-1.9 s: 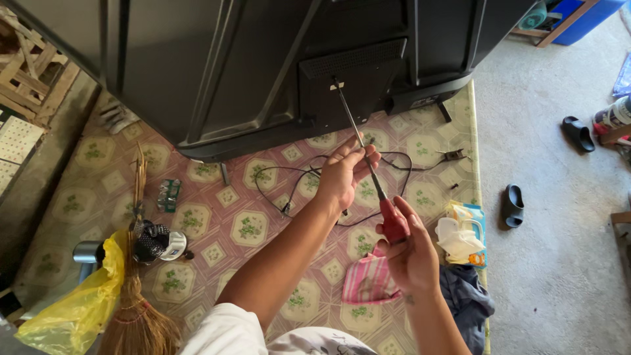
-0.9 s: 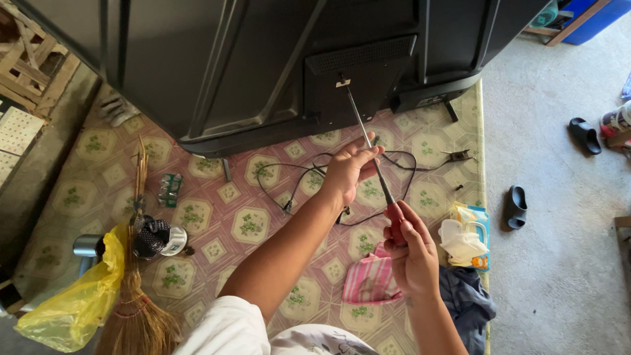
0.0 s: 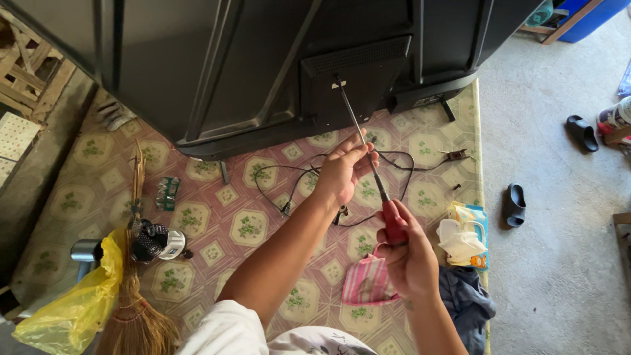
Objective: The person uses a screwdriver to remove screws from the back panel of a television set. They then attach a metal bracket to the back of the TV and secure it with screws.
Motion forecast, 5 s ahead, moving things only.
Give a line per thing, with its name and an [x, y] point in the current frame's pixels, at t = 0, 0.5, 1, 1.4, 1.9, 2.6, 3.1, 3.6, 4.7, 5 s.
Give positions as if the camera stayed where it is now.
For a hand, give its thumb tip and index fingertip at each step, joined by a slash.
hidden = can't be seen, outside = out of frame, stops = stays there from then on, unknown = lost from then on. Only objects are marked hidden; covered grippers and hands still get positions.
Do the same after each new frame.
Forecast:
right hand: [409, 223]/[391, 201] [418, 224]/[400, 202] [409, 222]/[396, 202] [414, 219]/[404, 196] [411, 222]/[404, 199] [408, 219]/[398, 196] [413, 218]/[398, 195] [386, 223]/[391, 198] [413, 214]/[394, 197] [414, 215]/[392, 196]

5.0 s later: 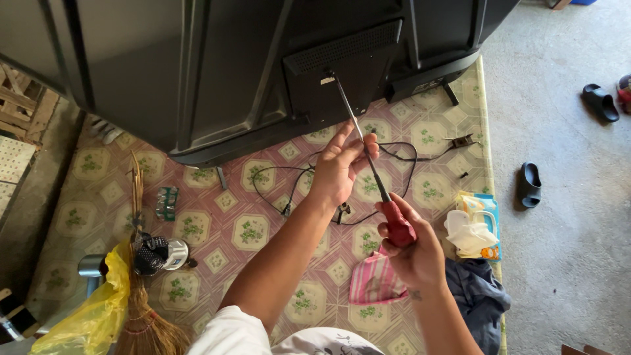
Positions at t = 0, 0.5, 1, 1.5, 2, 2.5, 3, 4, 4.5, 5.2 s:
long screwdriver with red handle: [378, 178] [372, 179] [413, 219] [409, 275] [392, 283] [386, 273] [381, 272] [387, 286] stops
small dark socket piece with short wire: [344, 208] [344, 208] [344, 208] [344, 208] [347, 211] [350, 289] outside outside outside outside
small black screw: [332, 73] [331, 90] hidden hidden hidden hidden hidden hidden hidden hidden
left hand: [359, 142]/[354, 118] [327, 89]/[338, 90] [330, 147]/[330, 145] [346, 143]/[348, 137] [335, 200]/[345, 198] [348, 267]/[334, 253] outside/[306, 341] outside outside outside
right hand: [413, 216]/[390, 196] [403, 219]/[388, 199] [441, 264]/[425, 239] [436, 317]/[418, 290] [409, 327]/[405, 301] [394, 316]/[397, 295] [377, 346]/[375, 322] outside outside outside

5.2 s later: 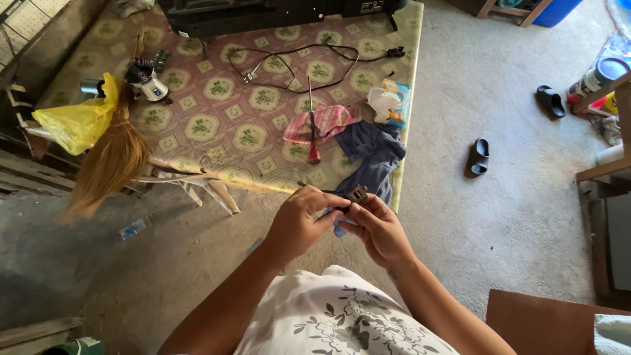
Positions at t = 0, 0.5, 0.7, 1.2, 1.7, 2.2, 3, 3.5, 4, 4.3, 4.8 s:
small dark socket piece with short wire: [356, 195] [351, 205] [348, 207] [346, 209] [339, 210] [340, 208] [340, 206] [327, 204] [268, 153] [201, 101] [228, 21]
dark blue cloth: [373, 158] [373, 158] [373, 158] [373, 158] [373, 158] [373, 158] [373, 158] [373, 158] [373, 158] [373, 158] [393, 196]
left hand: [336, 215]/[342, 202] [333, 224]/[346, 211] [337, 228]/[343, 219] [335, 226]/[338, 219] [329, 228]/[332, 219] [334, 220]/[327, 219] [331, 218]/[335, 200] [315, 215]/[314, 201] [260, 167]/[263, 164] [197, 113]/[190, 109] [220, 25]/[219, 26]
right hand: [358, 206]/[354, 200] [353, 215]/[348, 209] [350, 218]/[345, 212] [348, 217]/[343, 215] [343, 218]/[337, 213] [343, 217]/[333, 212] [347, 208]/[338, 207] [332, 215]/[327, 206] [339, 191]/[330, 185] [354, 184]/[373, 148] [404, 176]/[408, 181]

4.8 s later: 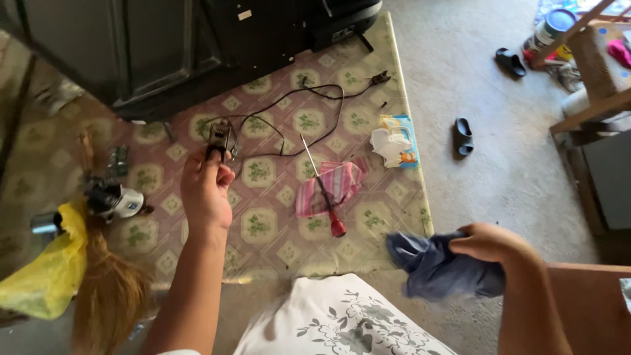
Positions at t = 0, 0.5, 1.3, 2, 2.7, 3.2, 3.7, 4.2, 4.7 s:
long screwdriver with red handle: [323, 191] [323, 191] [323, 191] [323, 191] [368, 189] [397, 191] [416, 209] [411, 235] [411, 235]
small dark socket piece with short wire: [218, 139] [218, 129] [255, 130] [272, 148] [340, 152] [367, 165] [382, 193] [391, 193] [449, 211]
dark blue cloth: [444, 264] [379, 228] [388, 228] [403, 249] [412, 239] stops
pink striped cloth: [330, 187] [330, 187] [334, 191] [378, 195] [389, 194] stops
left hand: [213, 154]/[211, 153] [215, 144]/[216, 143] [248, 143]/[250, 143] [266, 159]/[266, 159] [325, 172]/[325, 162] [354, 176]/[357, 174] [382, 197]/[379, 192] [376, 210]/[373, 199] [512, 223]/[507, 207]
right hand: [457, 249]/[456, 247] [346, 207]/[333, 175] [354, 207]/[344, 182] [394, 215]/[404, 192] [356, 225]/[361, 201] [398, 229]/[403, 208] [403, 243]/[421, 219] [424, 249]/[445, 233] outside/[624, 289]

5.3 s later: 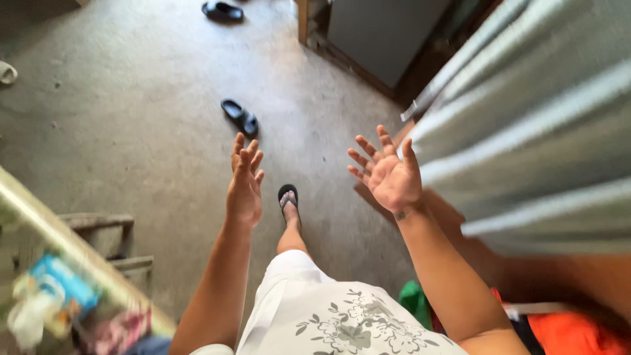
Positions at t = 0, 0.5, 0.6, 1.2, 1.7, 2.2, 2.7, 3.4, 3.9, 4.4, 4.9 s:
left hand: [239, 155]/[241, 137] outside outside outside outside outside outside outside outside [250, 1]/[269, 34] [202, 219]/[207, 239]
right hand: [410, 140]/[378, 128] outside outside outside outside outside outside outside outside outside/[133, 36] [52, 169]/[97, 200]

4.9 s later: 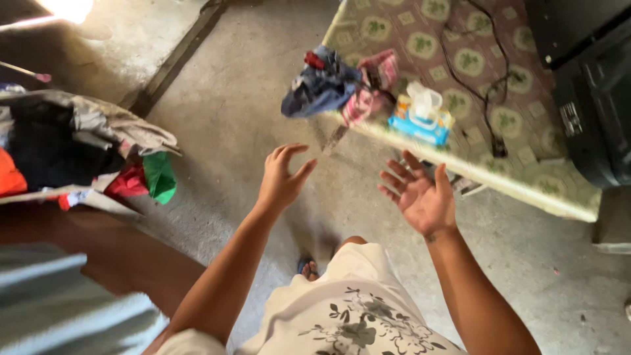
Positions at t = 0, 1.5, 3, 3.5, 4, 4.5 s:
long screwdriver with red handle: [317, 64] [306, 49] outside outside outside outside
small dark socket piece with short wire: [373, 81] [374, 61] outside outside outside outside
left hand: [312, 164]/[303, 150] [367, 77]/[373, 74] outside outside outside outside
right hand: [445, 163]/[404, 154] [327, 59]/[314, 59] outside outside outside outside

